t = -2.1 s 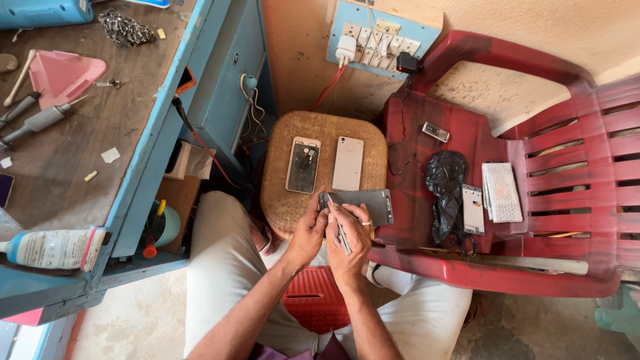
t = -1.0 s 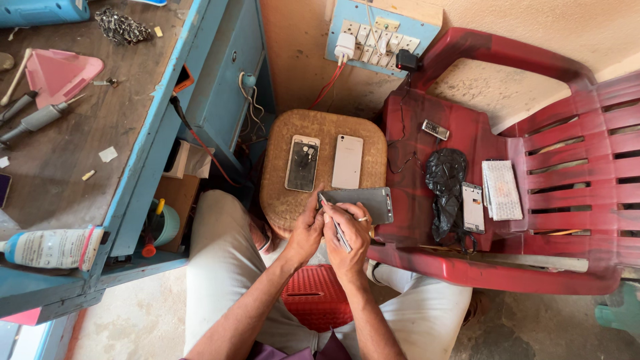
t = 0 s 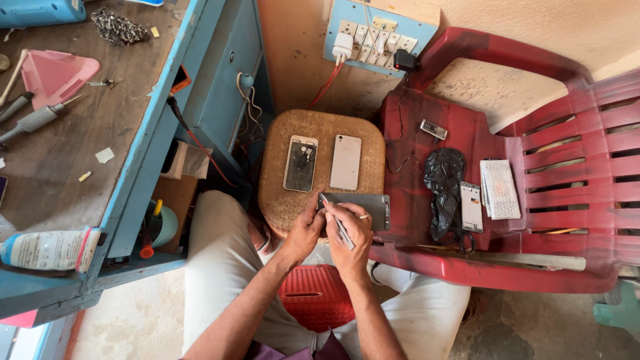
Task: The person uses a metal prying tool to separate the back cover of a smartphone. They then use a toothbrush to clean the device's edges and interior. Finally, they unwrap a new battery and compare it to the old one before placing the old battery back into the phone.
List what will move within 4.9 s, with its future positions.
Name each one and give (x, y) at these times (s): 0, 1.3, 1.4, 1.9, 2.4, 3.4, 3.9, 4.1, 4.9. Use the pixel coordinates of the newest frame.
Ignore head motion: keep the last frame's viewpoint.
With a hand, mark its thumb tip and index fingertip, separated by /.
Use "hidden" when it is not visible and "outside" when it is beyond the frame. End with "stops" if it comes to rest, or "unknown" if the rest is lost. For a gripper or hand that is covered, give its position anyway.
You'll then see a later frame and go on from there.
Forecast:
dark gray phone screen panel: (354, 211) (351, 213) (350, 218) (338, 231) (342, 228) (342, 228) (341, 228) (339, 228) (337, 224)
metal prying tool: (338, 224) (391, 222) (390, 222) (368, 225) (353, 224) (349, 225) (344, 224) (345, 224) (356, 222)
left hand: (324, 213)/(322, 188) (329, 221)/(331, 195) (330, 234)/(334, 205) (336, 218)/(342, 209) (338, 220)/(342, 208) (338, 221)/(341, 206) stops
right hand: (329, 215)/(329, 204) (384, 207)/(387, 197) (382, 208)/(383, 197) (360, 213)/(360, 202) (347, 213)/(349, 202) (342, 213)/(344, 202) (337, 215)/(337, 203) (337, 215)/(337, 203) (350, 212)/(353, 197)

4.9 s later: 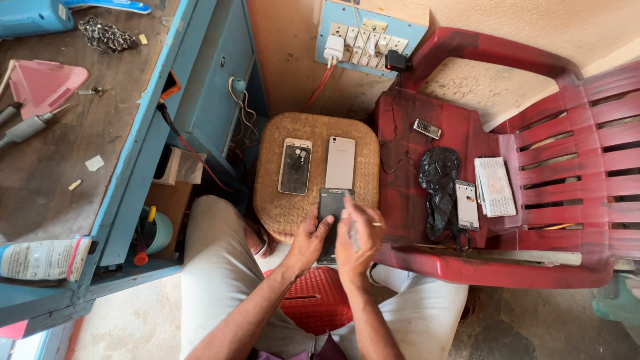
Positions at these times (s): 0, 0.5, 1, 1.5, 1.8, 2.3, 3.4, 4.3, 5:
metal prying tool: (352, 224) (353, 224) (345, 227) (355, 224) (339, 224) (359, 224) (351, 224) stops
right hand: (346, 214)/(348, 199) (346, 213)/(349, 200) (338, 216)/(341, 201) (344, 213)/(345, 200) (330, 215)/(331, 202) (352, 214)/(354, 199) (346, 212)/(347, 202) (345, 212)/(347, 199) (340, 214)/(342, 200)

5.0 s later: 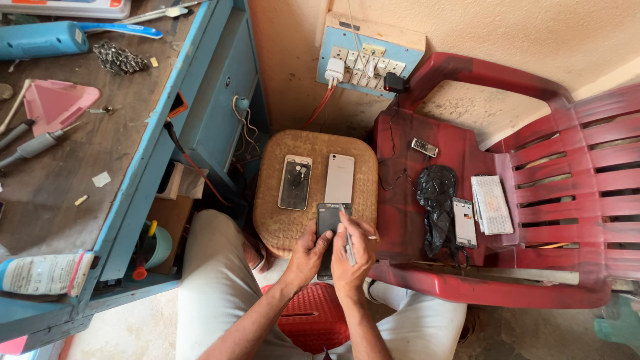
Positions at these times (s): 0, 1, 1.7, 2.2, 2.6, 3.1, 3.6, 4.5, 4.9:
metal prying tool: (348, 238) (341, 235) (350, 236) (344, 239) (345, 243) (342, 242) (341, 237) (335, 240) (335, 238)
right hand: (341, 227)/(342, 214) (331, 228)/(331, 216) (338, 229)/(336, 216) (334, 230)/(335, 217) (338, 232)/(341, 218) (334, 230)/(337, 217) (335, 227)/(337, 216) (328, 230)/(331, 217) (327, 228)/(330, 216)

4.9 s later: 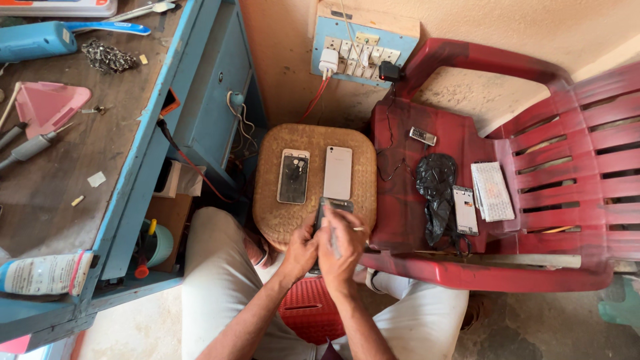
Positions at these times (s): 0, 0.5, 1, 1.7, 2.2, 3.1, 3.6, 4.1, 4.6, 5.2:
dark gray phone screen panel: (330, 237) (328, 234) (331, 238) (334, 238) (338, 216) (350, 222) (349, 221) stops
metal prying tool: (333, 232) (350, 232) (336, 232) (348, 230) (364, 229) (339, 235) (337, 235) (330, 238) stops
left hand: (327, 228)/(328, 211) (324, 227)/(326, 210) (325, 230)/(327, 209) (328, 233)/(325, 217) (314, 221)/(322, 215) (322, 227)/(330, 213) stops
right hand: (325, 223)/(327, 210) (343, 220)/(346, 208) (327, 222)/(328, 209) (342, 221)/(343, 209) (358, 219)/(354, 208) (328, 227)/(330, 219) (327, 227)/(329, 218) (322, 228)/(324, 219) stops

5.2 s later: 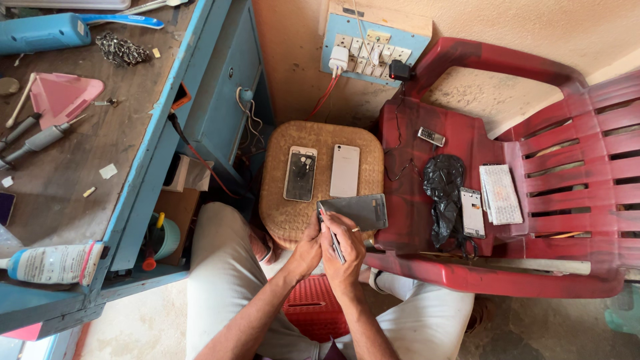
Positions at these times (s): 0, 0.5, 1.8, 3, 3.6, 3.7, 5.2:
dark gray phone screen panel: (353, 215) (353, 215) (351, 216) (345, 213) (348, 215) (350, 222) (355, 229)
metal prying tool: (333, 237) (334, 237) (335, 236) (365, 227) (389, 225) (390, 224) (390, 233)
left hand: (329, 227)/(332, 212) (330, 227)/(331, 213) (329, 226)/(330, 212) (324, 222)/(327, 205) (326, 226)/(328, 208) (340, 239)/(337, 219) (347, 257)/(349, 225)
right hand: (325, 226)/(326, 217) (326, 226)/(326, 216) (327, 224)/(328, 214) (357, 215)/(357, 205) (382, 212)/(385, 204) (381, 212)/(383, 204) (388, 216)/(390, 211)

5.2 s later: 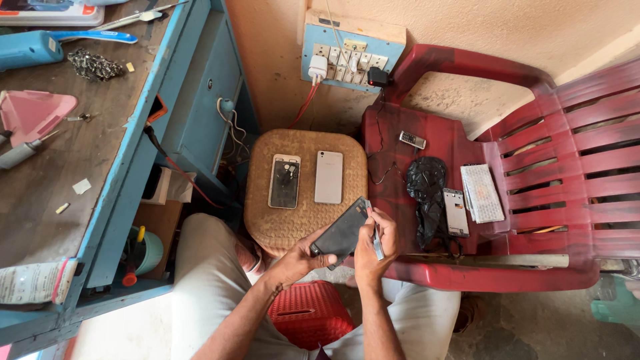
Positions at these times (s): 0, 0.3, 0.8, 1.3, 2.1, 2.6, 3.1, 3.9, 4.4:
dark gray phone screen panel: (341, 233) (324, 233) (337, 226) (330, 240) stops
metal prying tool: (375, 235) (357, 231) (369, 224) (354, 234) (352, 231) (340, 235) (335, 238) stops
left hand: (334, 261)/(336, 229) (314, 242)/(333, 240) (332, 255)/(332, 223) (316, 226)/(319, 220) (320, 232)/(319, 215) stops
right hand: (372, 219)/(374, 214) (349, 221)/(351, 214) (363, 216)/(361, 210) (342, 226)/(342, 219) (344, 220)/(344, 211) (331, 224)/(331, 213) (326, 225)/(326, 216) (320, 228)/(319, 218) (328, 227)/(328, 215)

